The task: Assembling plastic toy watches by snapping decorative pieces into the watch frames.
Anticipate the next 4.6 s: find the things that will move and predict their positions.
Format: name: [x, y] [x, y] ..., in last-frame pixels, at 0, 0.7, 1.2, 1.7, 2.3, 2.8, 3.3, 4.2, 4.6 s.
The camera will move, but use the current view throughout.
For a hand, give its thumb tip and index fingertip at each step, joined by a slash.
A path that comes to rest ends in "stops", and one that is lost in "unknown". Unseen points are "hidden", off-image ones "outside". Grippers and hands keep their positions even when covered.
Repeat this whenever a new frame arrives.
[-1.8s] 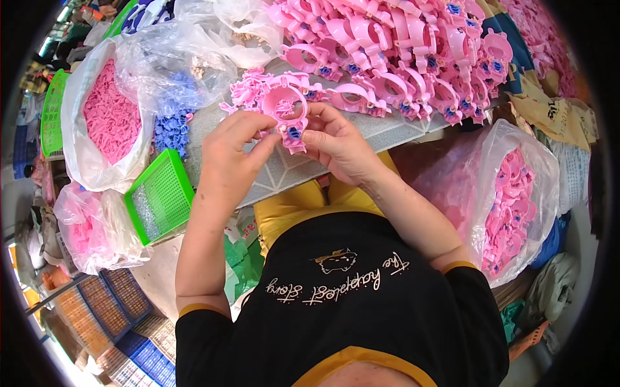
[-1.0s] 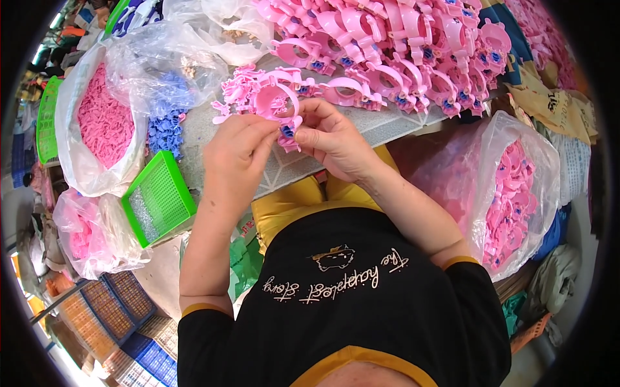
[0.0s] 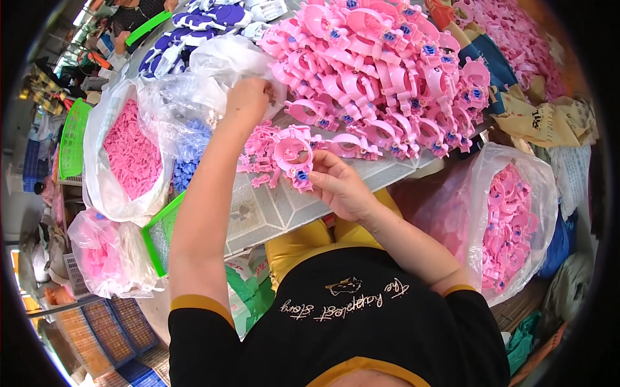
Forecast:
pink toy watch frame with blue decoration: [294, 158] [301, 155] [301, 173] [313, 189] [308, 187] [309, 189] [302, 188] [312, 177] [306, 219]
small pink decorative piece: hidden hidden hidden hidden hidden hidden [260, 182] [257, 179] [273, 184]
left hand: [261, 93]/[264, 89] [269, 152]/[271, 143] [293, 178]/[300, 168] [295, 186]/[307, 178] [292, 183]/[298, 175] [295, 187]/[302, 179] [206, 183]/[203, 175] [257, 181]/[255, 175] [262, 191]/[265, 179]
right hand: [311, 175]/[305, 156] [315, 169]/[304, 155] [317, 170]/[302, 162] [320, 168]/[304, 178] [320, 164]/[302, 177] [320, 168]/[300, 176] [312, 198]/[305, 181] [318, 197]/[316, 170] [319, 213]/[317, 197]

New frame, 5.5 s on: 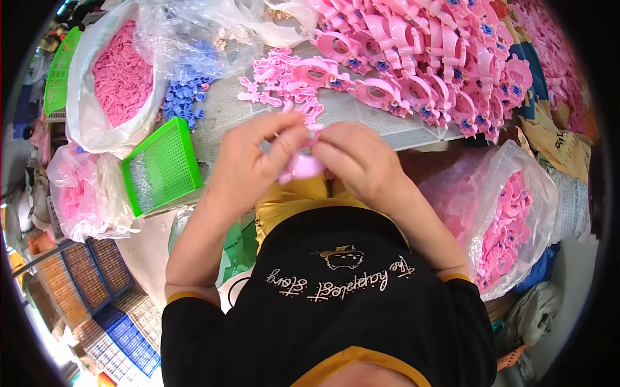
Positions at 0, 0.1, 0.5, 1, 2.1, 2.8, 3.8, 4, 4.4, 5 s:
pink toy watch frame with blue decoration: [302, 163] [308, 135] [307, 126] [308, 157] [311, 154] [308, 122] [536, 46] [518, 55] hidden hidden
small pink decorative piece: [249, 96] [249, 94] [247, 89] [298, 137] [308, 128] hidden hidden hidden hidden hidden
left hand: [293, 134]/[291, 122] [258, 109]/[256, 98] [241, 101]/[240, 83] [291, 139]/[299, 128] [300, 148]/[307, 135] [308, 141]/[310, 118] [303, 157]/[305, 151] [308, 157]/[311, 151] [304, 156]/[305, 150] [296, 160]/[297, 153]
right hand: [327, 162]/[321, 147] [327, 149]/[326, 126] [330, 143]/[328, 117] [329, 170]/[312, 155] [328, 167]/[312, 153] [338, 139]/[325, 122] [540, 58]/[548, 59] [520, 58]/[527, 62] [538, 44]/[540, 47] [509, 17]/[505, 12]

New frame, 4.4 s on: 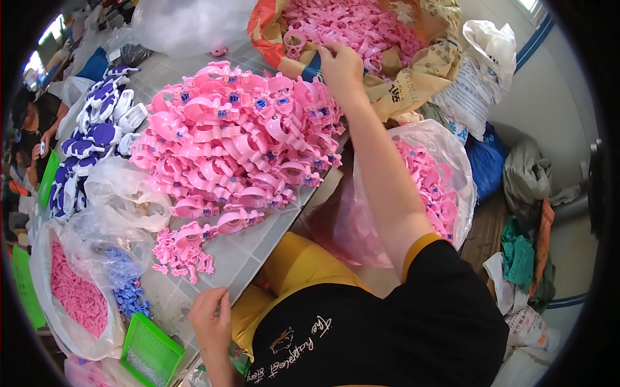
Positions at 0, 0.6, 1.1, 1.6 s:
plain pink toy watch frame: hidden hidden [275, 7] [187, 276]
left hand: [224, 295]/[221, 291] [221, 300]/[218, 296] [178, 274]/[174, 266] [141, 299]/[140, 297]
right hand: [316, 50]/[321, 48] [298, 40]/[293, 40] [277, 17]/outside [196, 289]/[180, 270]

